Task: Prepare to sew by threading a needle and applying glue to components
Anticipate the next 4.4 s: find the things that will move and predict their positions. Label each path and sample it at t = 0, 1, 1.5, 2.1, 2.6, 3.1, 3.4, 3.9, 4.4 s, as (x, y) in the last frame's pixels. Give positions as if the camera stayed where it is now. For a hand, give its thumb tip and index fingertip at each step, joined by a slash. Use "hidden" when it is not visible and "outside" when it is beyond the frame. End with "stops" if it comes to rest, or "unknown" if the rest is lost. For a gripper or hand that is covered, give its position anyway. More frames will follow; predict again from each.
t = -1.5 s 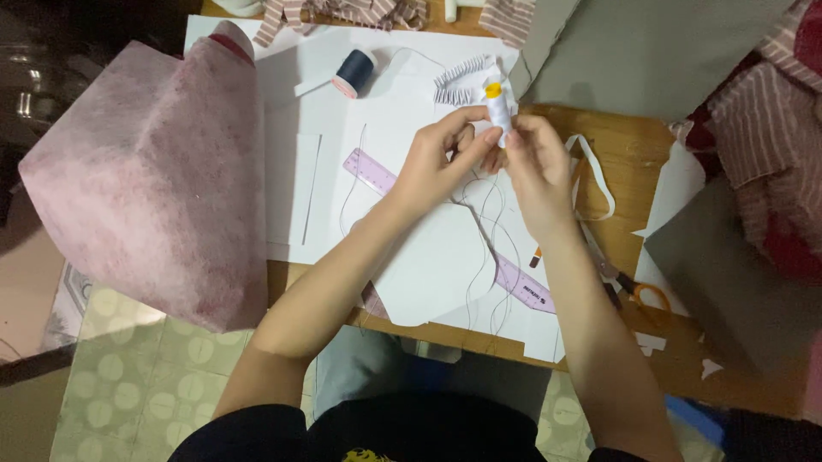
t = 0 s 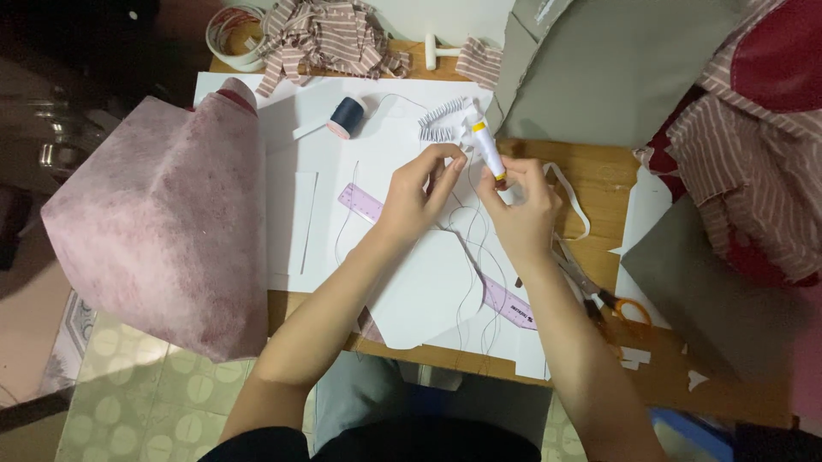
white thread spool with yellow core: (489, 151) (486, 146) (482, 146) (475, 148) (475, 148) (480, 145) (479, 142) (477, 137) (466, 141)
left hand: (460, 164)/(464, 161) (465, 170)/(471, 166) (467, 169)/(472, 165) (469, 173)/(473, 169) (469, 173)/(473, 169) (466, 168)/(469, 162) (468, 168)/(471, 160) (464, 163)/(466, 142) (463, 170)/(465, 144)
right hand: (488, 171)/(501, 164) (488, 167)/(485, 157) (489, 167)/(481, 158) (497, 166)/(481, 165) (495, 163)/(474, 164) (483, 169)/(473, 152) (479, 167)/(470, 148) (480, 164)/(477, 147) (478, 163)/(465, 161)

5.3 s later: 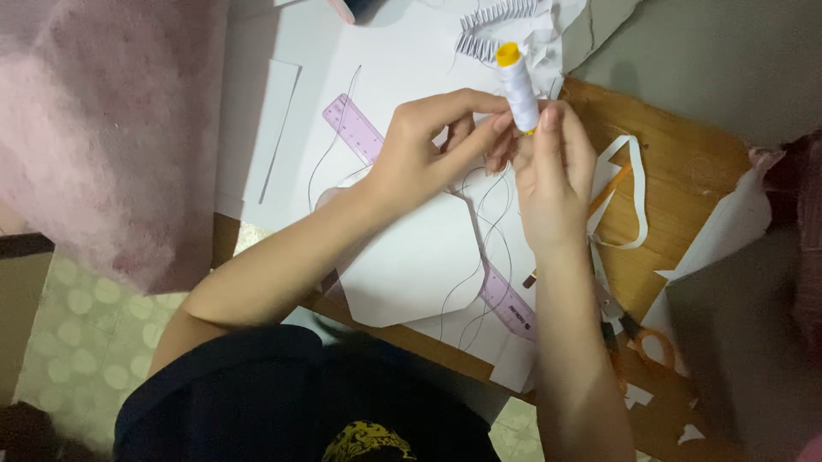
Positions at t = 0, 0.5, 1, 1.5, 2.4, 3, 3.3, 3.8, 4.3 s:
white thread spool with yellow core: (518, 90) (511, 93) (488, 97) (462, 122) (471, 176) (457, 177) (475, 138) (498, 123) (467, 126)
left hand: (502, 125)/(521, 105) (498, 121)/(511, 104) (487, 102)/(505, 94) (479, 98)/(450, 119) (430, 228)/(426, 219) (376, 194)/(378, 187) (327, 177)/(341, 179) (277, 140)/(310, 154) (344, 135)/(361, 159)
right hand: (552, 113)/(518, 121) (538, 124)/(515, 128) (506, 127)/(506, 110) (486, 149)/(497, 138) (483, 136)/(476, 126) (445, 191)/(471, 176) (469, 156)/(477, 139) (505, 131)/(490, 118) (492, 139)/(493, 116)

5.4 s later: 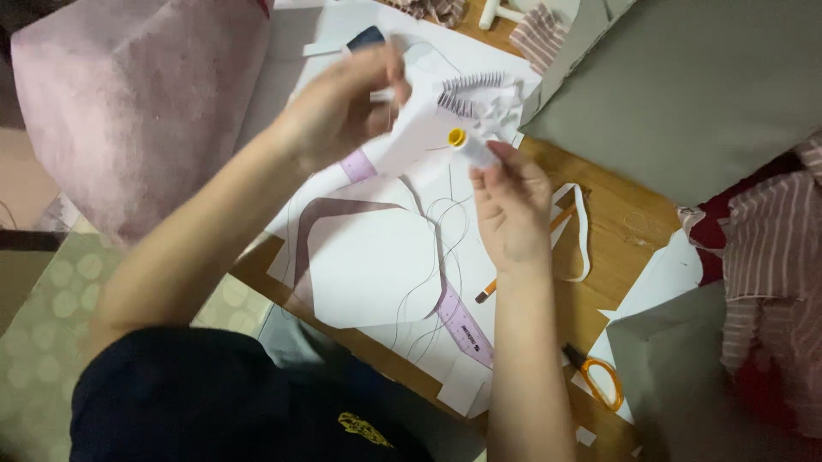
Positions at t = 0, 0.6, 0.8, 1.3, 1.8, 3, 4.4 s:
white thread spool with yellow core: (473, 149) (419, 175) (498, 148) (404, 197) (503, 122) (526, 125) (586, 121)
left hand: (395, 57)/(395, 84) (395, 50)/(413, 89) (414, 118)/(419, 151) (351, 57)/(367, 103) (350, 150)/(362, 179) (467, 122)/(467, 151) (469, 141)/(473, 149)
right hand: (485, 174)/(490, 148) (443, 186)/(445, 166) (509, 167)/(509, 151) (429, 196)/(426, 182) (521, 146)/(525, 132) (527, 142)/(545, 123) (582, 140)/(591, 140)

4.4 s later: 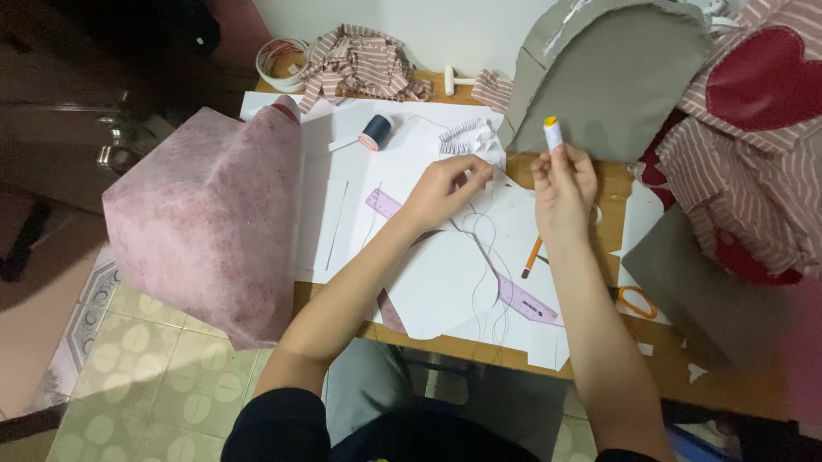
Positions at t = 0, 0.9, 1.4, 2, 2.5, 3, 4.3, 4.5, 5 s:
white thread spool with yellow core: (554, 137) (494, 177) (471, 191) (508, 169) (499, 168) (498, 168) (491, 169) stops
left hand: (491, 172)/(493, 177) (309, 378)/(326, 380) (299, 377)/(313, 368) (260, 409)/(274, 404) (470, 169)/(457, 140) (490, 169)/(485, 176) (486, 169)/(488, 163) (486, 161)/(493, 157) (490, 167)/(487, 181)
right hand: (557, 149)/(560, 148) (500, 180)/(510, 175) (476, 196)/(485, 190) (510, 174)/(523, 170) (499, 176)/(505, 159) (496, 176)/(504, 166) (508, 175)/(496, 182) (491, 186)/(497, 168) (490, 183)/(499, 166)

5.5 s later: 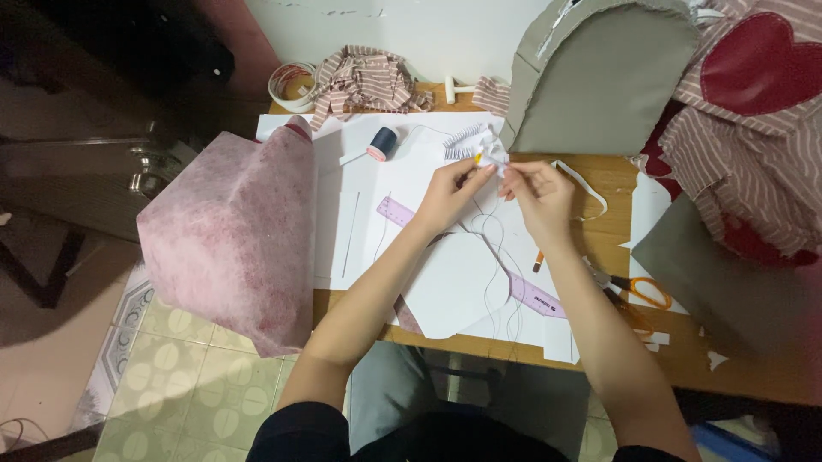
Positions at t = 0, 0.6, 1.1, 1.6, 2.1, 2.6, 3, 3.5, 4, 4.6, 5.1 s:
left hand: (493, 168)/(484, 185) (499, 159)/(485, 185) (491, 160)/(492, 175) (493, 165)/(488, 177) (491, 166)/(491, 169) (490, 169)/(489, 174) (490, 165)/(486, 178) (491, 165)/(491, 171) (488, 157)/(490, 168) (486, 161)/(491, 165) (488, 162)/(487, 172)
right hand: (506, 172)/(510, 167) (521, 163)/(497, 178) (502, 177)/(509, 162) (493, 180)/(507, 163) (501, 176)/(509, 163) (512, 167)/(494, 181) (495, 180)/(506, 166) (501, 177)/(506, 163) (502, 172)/(500, 171) stops

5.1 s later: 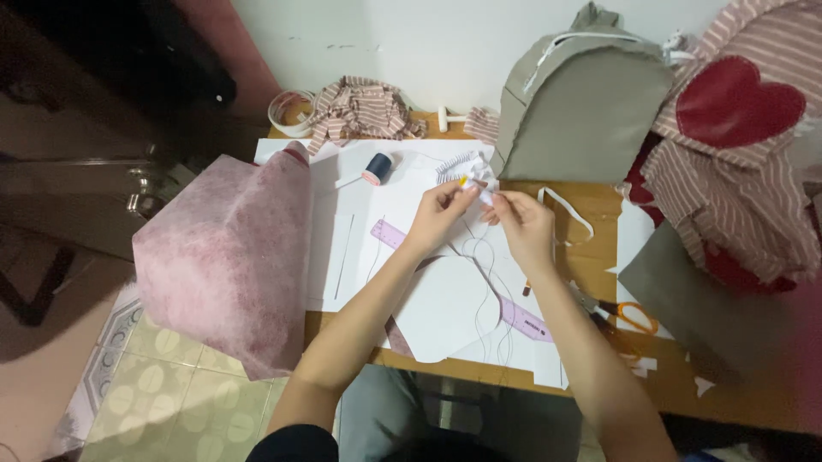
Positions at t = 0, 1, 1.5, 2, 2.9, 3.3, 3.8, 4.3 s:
white thread spool with yellow core: (478, 190) (479, 184) (474, 186) (412, 101) (373, 106) (376, 109) (376, 109) hidden
left hand: (478, 185)/(477, 194) (473, 180)/(481, 182) (471, 181)/(480, 175) (411, 109)/(409, 95) (364, 113)/(359, 91) (390, 137)/(383, 122) (384, 223)/(377, 217) (377, 207)/(373, 208)
right hand: (494, 196)/(492, 195) (489, 196)/(491, 189) (488, 197)/(491, 187) (500, 189)/(503, 188) (510, 184)/(509, 182) (520, 183)/(519, 176) stops

